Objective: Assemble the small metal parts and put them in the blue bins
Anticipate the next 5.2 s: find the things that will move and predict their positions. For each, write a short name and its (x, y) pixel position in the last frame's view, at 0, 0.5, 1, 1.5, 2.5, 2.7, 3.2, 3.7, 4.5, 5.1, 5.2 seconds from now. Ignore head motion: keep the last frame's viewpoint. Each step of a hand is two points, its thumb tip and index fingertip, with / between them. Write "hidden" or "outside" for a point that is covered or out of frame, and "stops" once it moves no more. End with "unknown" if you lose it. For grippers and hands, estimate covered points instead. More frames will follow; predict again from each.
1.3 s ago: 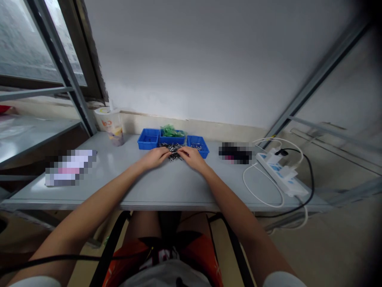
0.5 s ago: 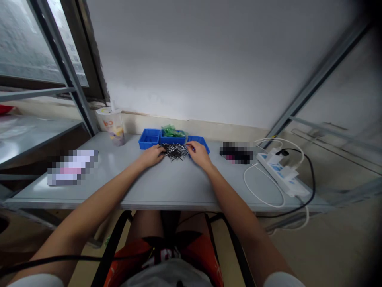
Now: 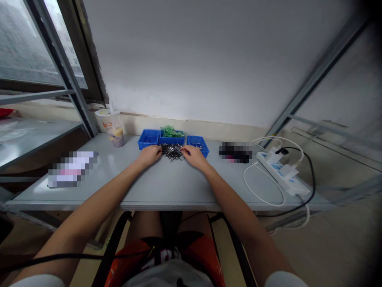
left hand: (161, 153)/(161, 153) (171, 155)/(172, 156) (171, 154)/(172, 153) (173, 157)/(175, 159) (172, 158)/(171, 160) (171, 157)/(171, 159) (171, 157)/(171, 157) stops
right hand: (182, 151)/(179, 151) (175, 157)/(173, 157) stops

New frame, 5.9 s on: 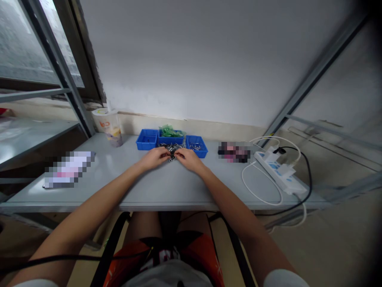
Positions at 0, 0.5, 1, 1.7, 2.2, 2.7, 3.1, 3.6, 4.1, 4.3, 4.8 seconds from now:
left hand: (169, 157)/(171, 157) (170, 158)/(173, 158) (172, 159)/(172, 160) (172, 157)/(173, 158) (171, 157)/(173, 157) (168, 152)/(168, 152) (153, 142)/(154, 139) (162, 157)/(165, 158) (169, 156)/(171, 156) stops

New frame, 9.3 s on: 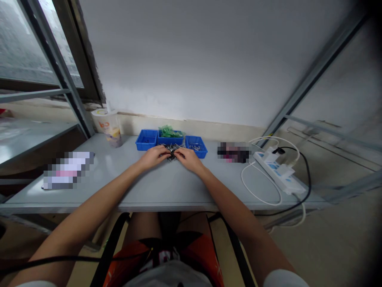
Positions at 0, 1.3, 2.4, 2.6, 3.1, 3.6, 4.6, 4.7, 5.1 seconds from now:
small metal screw assembly: (172, 153) (172, 153) (172, 154) (171, 153) (149, 140) hidden hidden hidden hidden
left hand: (170, 155)/(171, 155) (169, 154)/(170, 154) (170, 155)/(171, 156) (170, 155)/(171, 155) (150, 140)/(151, 140) (147, 142)/(142, 147) (160, 157)/(162, 157) (159, 156)/(162, 157) (156, 155)/(160, 156)
right hand: (175, 154)/(174, 155) (174, 155)/(173, 157) (175, 155)/(173, 156) (175, 155)/(173, 156) (175, 157)/(173, 157) (174, 163)/(172, 159) (178, 160)/(177, 161) stops

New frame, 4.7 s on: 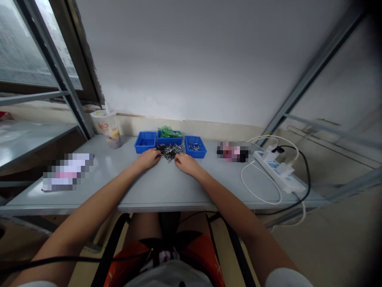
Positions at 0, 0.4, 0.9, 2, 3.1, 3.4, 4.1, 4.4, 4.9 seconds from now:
left hand: (159, 157)/(161, 157) (155, 156)/(159, 156) (166, 157)/(166, 158) (171, 154)/(172, 154) (168, 155)/(169, 154) (169, 156)/(171, 155) (167, 154)/(169, 155) (168, 156)/(170, 157) (167, 156)/(168, 158)
right hand: (177, 161)/(176, 162) (177, 161)/(175, 162) (174, 156)/(173, 156) (172, 158)/(170, 160) (174, 154)/(173, 157) (172, 159)/(170, 160) (175, 153)/(174, 155) stops

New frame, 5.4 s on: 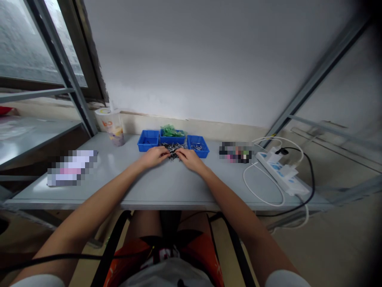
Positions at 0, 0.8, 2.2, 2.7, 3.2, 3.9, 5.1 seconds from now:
small metal screw assembly: (173, 153) (174, 154) (194, 141) hidden hidden hidden hidden
right hand: (177, 153)/(174, 154) (177, 156)/(174, 158) (195, 141)/(192, 140) (182, 152)/(179, 152) (181, 153)/(178, 154) stops

